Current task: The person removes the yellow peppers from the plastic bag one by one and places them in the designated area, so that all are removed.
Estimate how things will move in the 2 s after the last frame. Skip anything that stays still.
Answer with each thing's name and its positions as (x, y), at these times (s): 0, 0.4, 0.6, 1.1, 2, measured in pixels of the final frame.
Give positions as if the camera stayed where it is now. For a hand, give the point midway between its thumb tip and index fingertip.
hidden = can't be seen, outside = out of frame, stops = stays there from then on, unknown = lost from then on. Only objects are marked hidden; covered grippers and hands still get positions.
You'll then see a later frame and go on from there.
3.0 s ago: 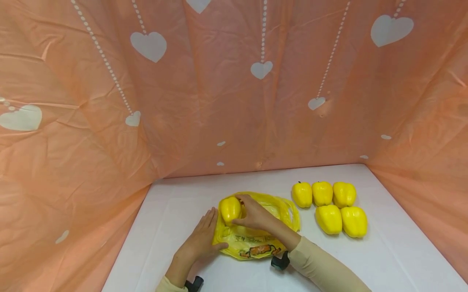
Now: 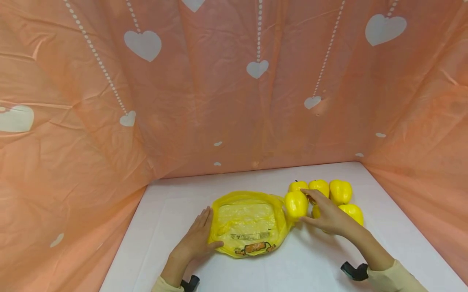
yellow bell pepper: (296, 205) (299, 210) (301, 213) (303, 217) hidden
right hand: (298, 205) (302, 209) (302, 212) (303, 217) unknown

